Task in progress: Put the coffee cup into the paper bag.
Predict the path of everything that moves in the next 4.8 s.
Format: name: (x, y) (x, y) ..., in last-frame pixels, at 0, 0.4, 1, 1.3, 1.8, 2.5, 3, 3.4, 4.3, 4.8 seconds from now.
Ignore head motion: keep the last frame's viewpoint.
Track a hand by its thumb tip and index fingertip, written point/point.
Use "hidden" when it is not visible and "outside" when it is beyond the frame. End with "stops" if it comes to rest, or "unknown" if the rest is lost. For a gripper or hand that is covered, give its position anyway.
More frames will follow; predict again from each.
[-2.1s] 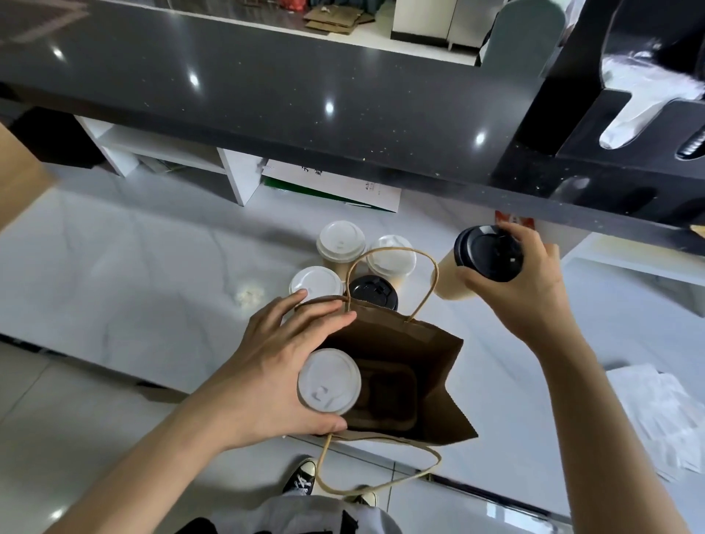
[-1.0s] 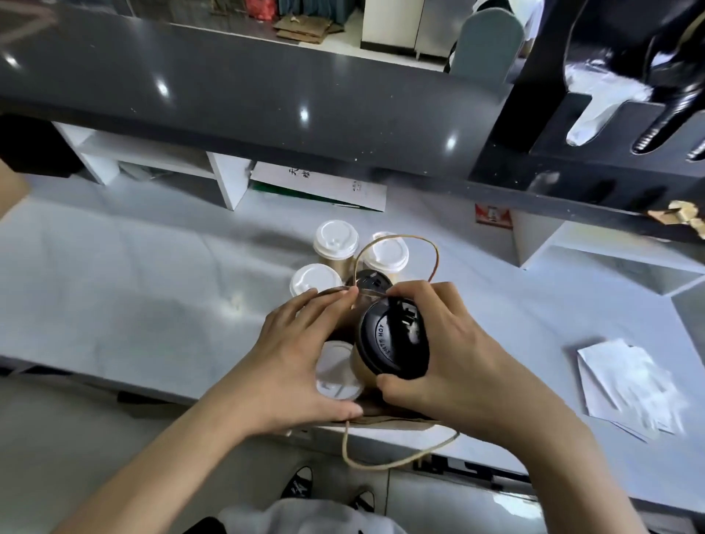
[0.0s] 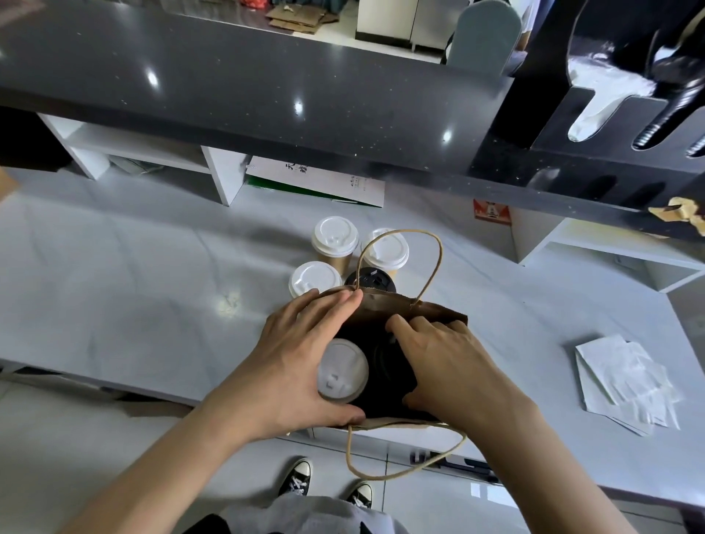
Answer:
paper coffee cup with black lid: (394, 363) (392, 366) (407, 371) (415, 374) (431, 379) (480, 384) (564, 356) (614, 330) (633, 318) (633, 318)
brown paper bag with handles: (380, 361) (382, 361) (388, 358) (389, 359) (415, 374) (474, 375) (560, 345) (606, 322) (626, 311) (639, 310)
paper coffee cup with white lid: (340, 370) (340, 370) (340, 370) (340, 370) (367, 376) (422, 366) (503, 341) (553, 320) (579, 307) (579, 307)
left hand: (364, 421)/(362, 288) (362, 426)/(363, 291) (364, 426)/(366, 291) (363, 429)/(372, 298) (385, 440)/(406, 308) (443, 421)/(476, 302) (527, 392)/(546, 284) (564, 362)/(576, 264) (595, 320)/(582, 259) (610, 233)/(617, 199)
right hand: (399, 382)/(387, 318) (400, 386)/(384, 327) (406, 361)/(389, 330) (407, 370)/(390, 328) (465, 383)/(458, 359) (551, 391)/(552, 364) (616, 357)/(612, 333) (646, 323)/(638, 303) (645, 302)/(643, 281) (700, 241)/(701, 225)

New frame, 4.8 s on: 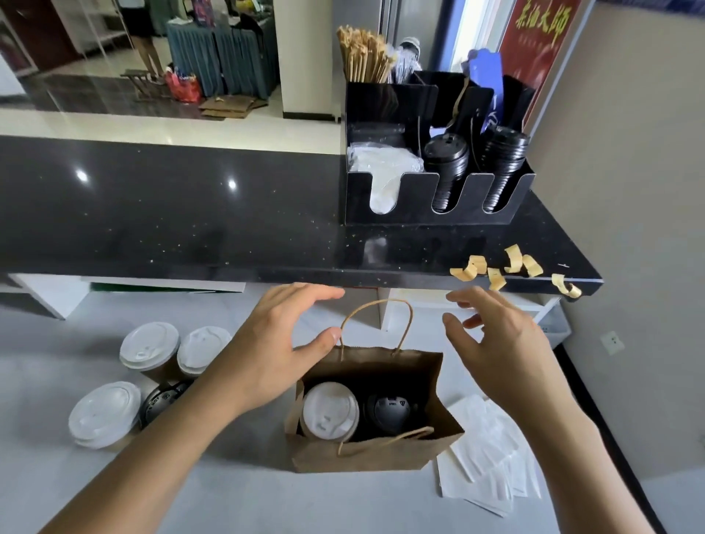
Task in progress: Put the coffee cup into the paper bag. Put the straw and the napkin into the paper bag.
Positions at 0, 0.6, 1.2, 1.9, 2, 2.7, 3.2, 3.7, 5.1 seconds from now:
black straw in clear wrapper: hidden hidden hidden hidden hidden (414, 59) (420, 6) (413, 44) (430, 254)
left hand: (335, 331)/(343, 292) (377, 176)/(385, 140) (389, 105)/(396, 80) (376, 103)/(382, 79) (374, 103)/(379, 80) (384, 103)/(390, 80) (390, 81)/(399, 54) (394, 96)/(396, 66) (347, 364)/(342, 358)
right hand: (447, 316)/(449, 298) (433, 172)/(429, 164) (420, 84)/(420, 86) (381, 71)/(392, 75) (381, 71)/(389, 73) (424, 29)/(423, 20) outside (426, 7)/outside (429, 259)/(430, 258)

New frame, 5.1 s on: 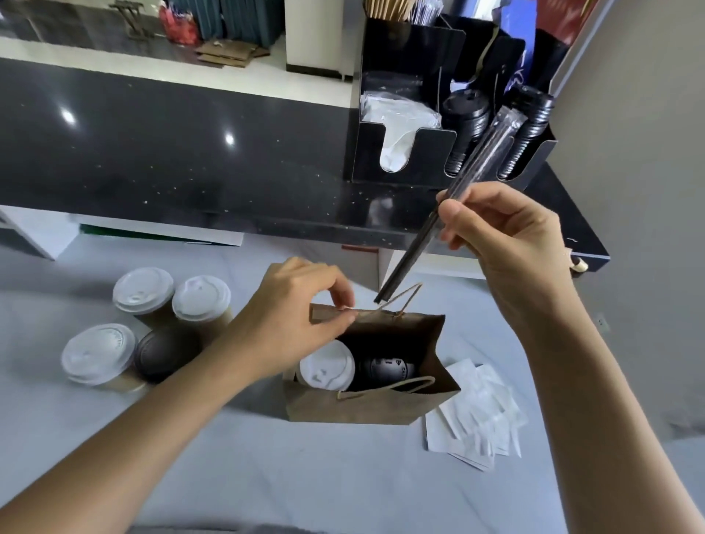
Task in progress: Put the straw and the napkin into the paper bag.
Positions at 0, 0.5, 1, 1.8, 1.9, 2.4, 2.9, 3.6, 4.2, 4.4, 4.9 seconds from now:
brown paper bag with handles: (371, 369) (369, 371) (366, 366) (354, 360) (356, 360) (365, 360) stops
black straw in clear wrapper: (449, 205) (481, 206) (371, 310) hidden hidden hidden hidden hidden hidden hidden hidden
white paper napkin: hidden hidden hidden hidden hidden hidden (466, 407) (474, 398) (475, 397) (478, 404) (482, 401)
left hand: (351, 316)/(347, 308) (341, 348)/(333, 323) (338, 386)/(332, 313) (339, 386)/(328, 279) (339, 386)/(329, 280) (340, 392)/(333, 286) (341, 397)/(337, 288) (336, 398)/(335, 291) stops
right hand: (449, 209)/(449, 209) (467, 224)/(470, 218) (376, 319)/(370, 314) (366, 326)/(347, 303) (368, 324)/(349, 302) (426, 322)/(413, 314) (475, 386)/(475, 376) (477, 412)/(475, 415) (472, 420)/(464, 416) (430, 441)/(451, 435) (452, 432)/(452, 436)

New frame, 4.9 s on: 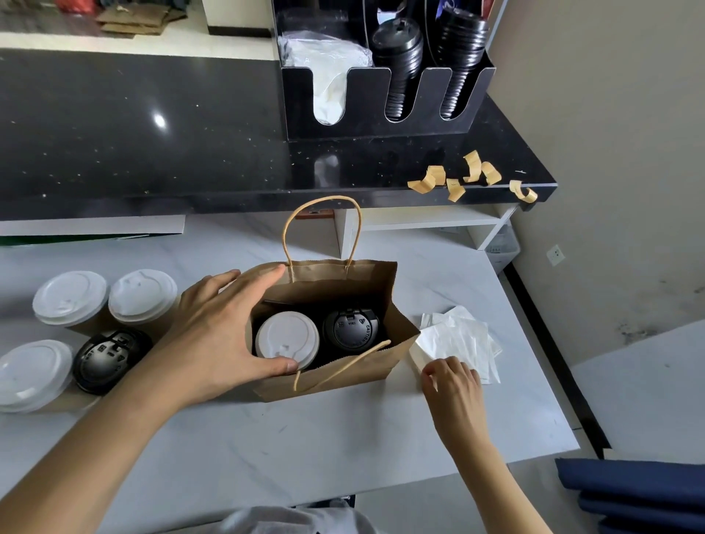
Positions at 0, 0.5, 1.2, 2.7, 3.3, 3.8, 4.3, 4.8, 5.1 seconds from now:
brown paper bag with handles: (329, 331) (328, 329) (327, 330) (312, 330) (323, 333) (324, 333) (322, 339) (320, 346) (319, 347)
white paper napkin: (454, 346) (451, 347) (461, 325) (292, 325) (300, 324) (300, 324) (300, 324) (300, 324) hidden
left hand: (296, 371)/(285, 261) (294, 374)/(286, 265) (295, 373)/(287, 263) (303, 367)/(279, 253) (273, 327)/(270, 270) (271, 380)/(250, 327) (261, 361)/(261, 333) (256, 356)/(257, 330) (256, 347)/(238, 326)
right hand: (430, 380)/(430, 383) (410, 399)/(417, 391) (477, 327)/(484, 314) (292, 344)/(294, 338) (383, 281)/(372, 281) (415, 307)/(398, 327) (382, 353)/(387, 323) (384, 353)/(386, 338) (382, 338)/(394, 322)

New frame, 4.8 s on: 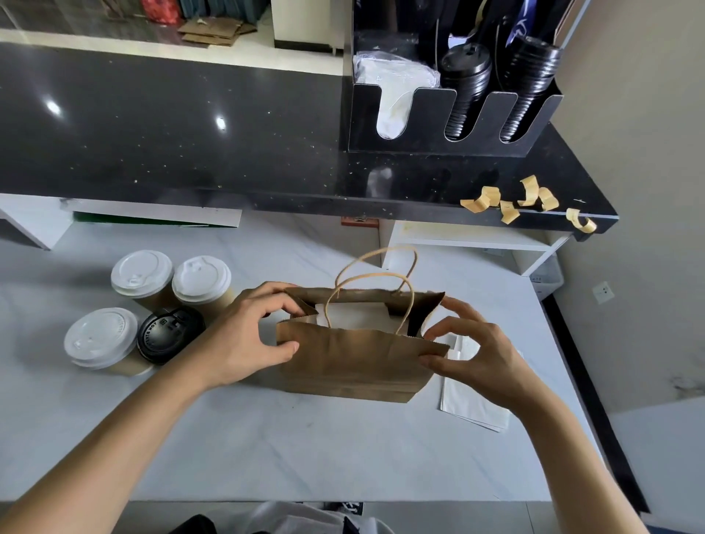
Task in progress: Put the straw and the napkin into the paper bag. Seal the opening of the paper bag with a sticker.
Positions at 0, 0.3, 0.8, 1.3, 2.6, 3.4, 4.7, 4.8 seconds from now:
tan sealing sticker: (475, 204) (475, 204) (475, 204) (475, 204) (475, 204) (475, 203) (408, 278) (407, 285)
left hand: (300, 348)/(305, 323) (301, 339)/(288, 317) (302, 342)/(317, 302) (354, 332)/(352, 304) (406, 316)/(401, 313) (399, 310)/(396, 306) (394, 312)/(399, 303) (392, 311)/(396, 301)
right hand: (422, 364)/(426, 348) (422, 349)/(436, 334) (425, 337)/(429, 321) (425, 337)/(436, 323) (424, 330)/(427, 312) (482, 203)/(486, 206) (412, 279)/(413, 283) (410, 285)/(412, 289)

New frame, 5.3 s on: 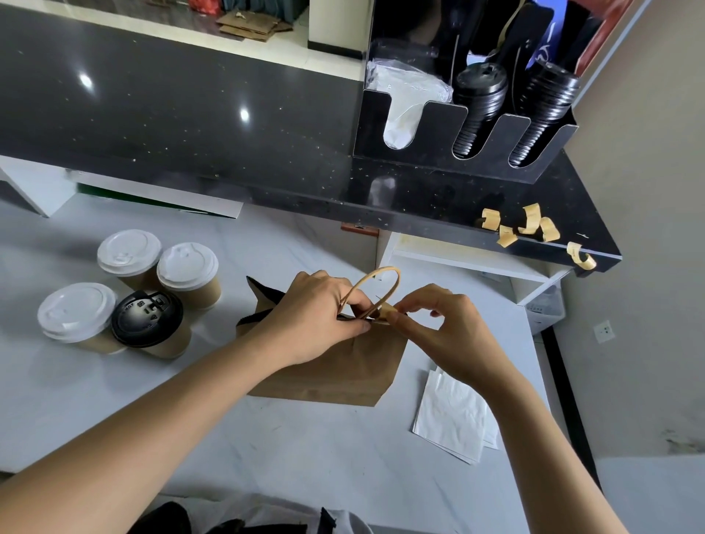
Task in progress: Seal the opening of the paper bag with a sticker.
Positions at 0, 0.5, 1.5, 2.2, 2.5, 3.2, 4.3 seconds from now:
tan sealing sticker: (387, 314) (389, 328) (386, 342) (387, 341) (385, 336) (387, 335) (395, 330)
left hand: (373, 320)/(376, 320) (376, 320)/(376, 325) (375, 321)/(384, 316) (371, 321)/(379, 323) (371, 321)/(379, 323) (372, 320)/(377, 322) (273, 315)/(285, 307)
right hand: (391, 313)/(393, 316) (391, 344)/(394, 328) (398, 335)/(405, 326) (382, 339)/(387, 323) (382, 339)/(388, 330) (381, 343)/(389, 329) (396, 339)/(395, 325)

